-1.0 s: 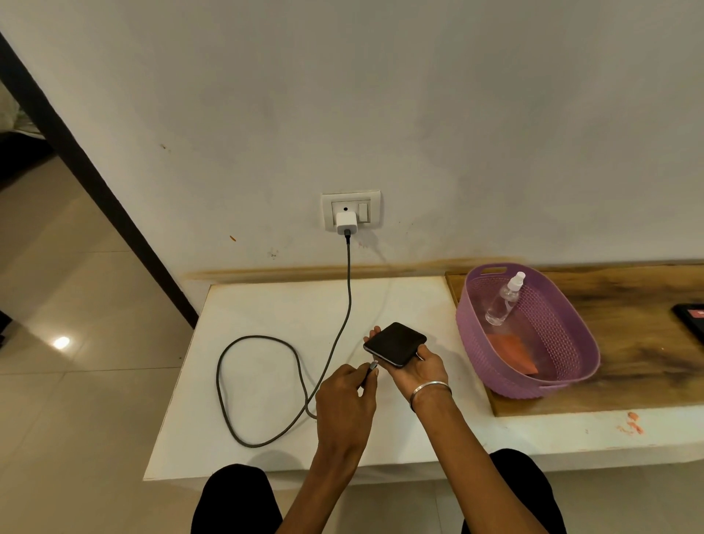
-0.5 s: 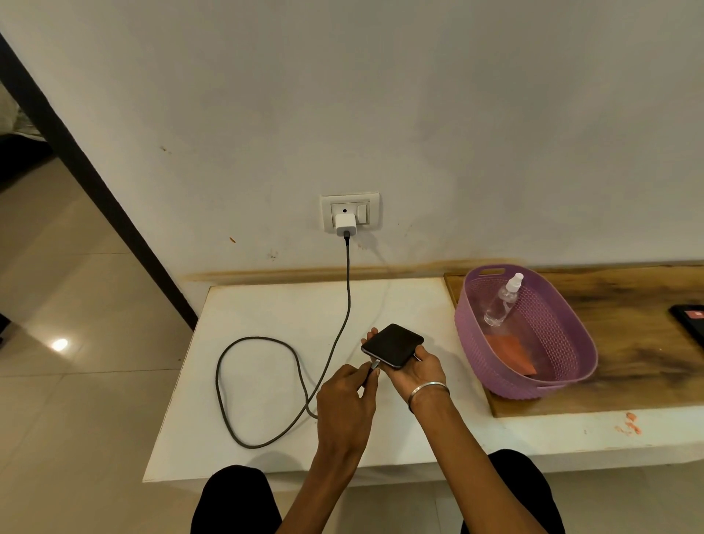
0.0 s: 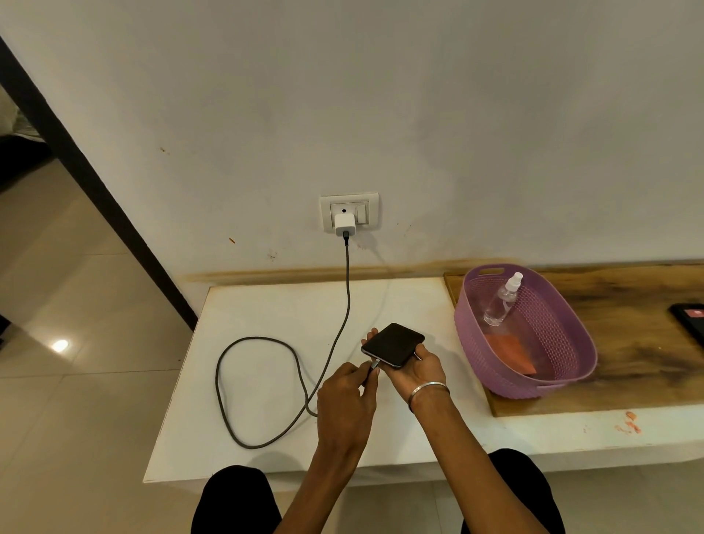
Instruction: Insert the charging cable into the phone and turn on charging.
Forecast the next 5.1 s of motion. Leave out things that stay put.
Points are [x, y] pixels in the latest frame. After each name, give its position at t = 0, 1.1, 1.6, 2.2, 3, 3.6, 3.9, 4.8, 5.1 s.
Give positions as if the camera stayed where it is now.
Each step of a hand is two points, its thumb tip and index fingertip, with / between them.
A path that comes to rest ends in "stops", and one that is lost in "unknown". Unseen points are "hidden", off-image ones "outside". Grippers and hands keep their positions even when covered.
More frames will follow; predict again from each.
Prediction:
black smartphone: [393, 345] [392, 343] [392, 358] [383, 363] stops
left hand: [376, 371]/[373, 367] [380, 379]/[374, 372] [358, 374]/[356, 372] [356, 388]/[361, 381] [359, 388]/[362, 385] [355, 382]/[359, 382] [356, 381]/[359, 379] [345, 312]/[349, 301] [354, 346]/[359, 337]
right hand: [410, 336]/[388, 332] [412, 336]/[385, 331] [410, 348]/[392, 352] [404, 351]/[401, 367] [402, 350]/[409, 366] [385, 268]/[377, 232] [387, 258]/[368, 216] [384, 262]/[369, 223] [417, 309]/[401, 295]

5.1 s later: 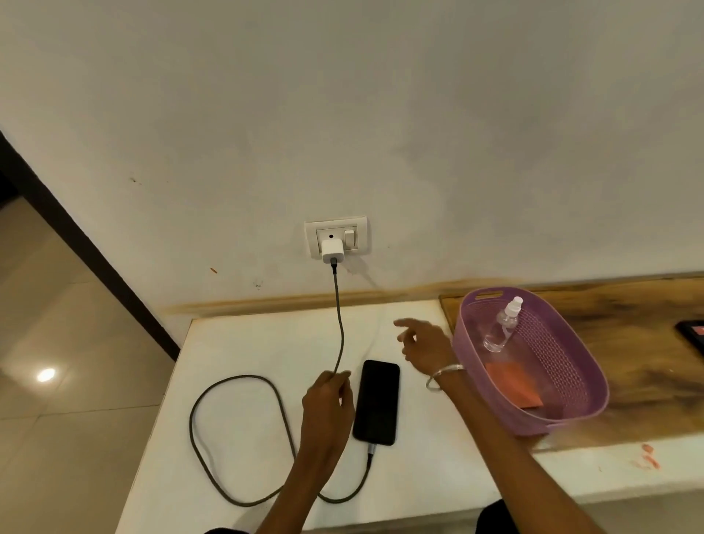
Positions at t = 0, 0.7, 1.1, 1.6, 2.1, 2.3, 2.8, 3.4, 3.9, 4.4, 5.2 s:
dark charging cable: [206, 471] [206, 471] [206, 471] [206, 471] [206, 471] [206, 471] [206, 471] [206, 471] [204, 487] [182, 516] [180, 500]
left hand: [345, 384]/[350, 373] [350, 419]/[359, 425] [351, 422]/[360, 431] [353, 420]/[360, 424] [353, 418]/[359, 423] [353, 420]/[358, 421] [353, 421]/[353, 403] [337, 417]/[339, 406] [308, 398]/[312, 396] [277, 375]/[289, 369] [299, 368]/[307, 363]
right hand: [411, 339]/[394, 324] [399, 409]/[395, 394] [399, 408]/[389, 398] [404, 408]/[394, 394] [403, 408]/[394, 395] [403, 409]/[395, 395] [401, 413]/[402, 391] [400, 415]/[400, 389] [334, 492]/[329, 476] [346, 498]/[340, 492] [346, 493]/[342, 487]

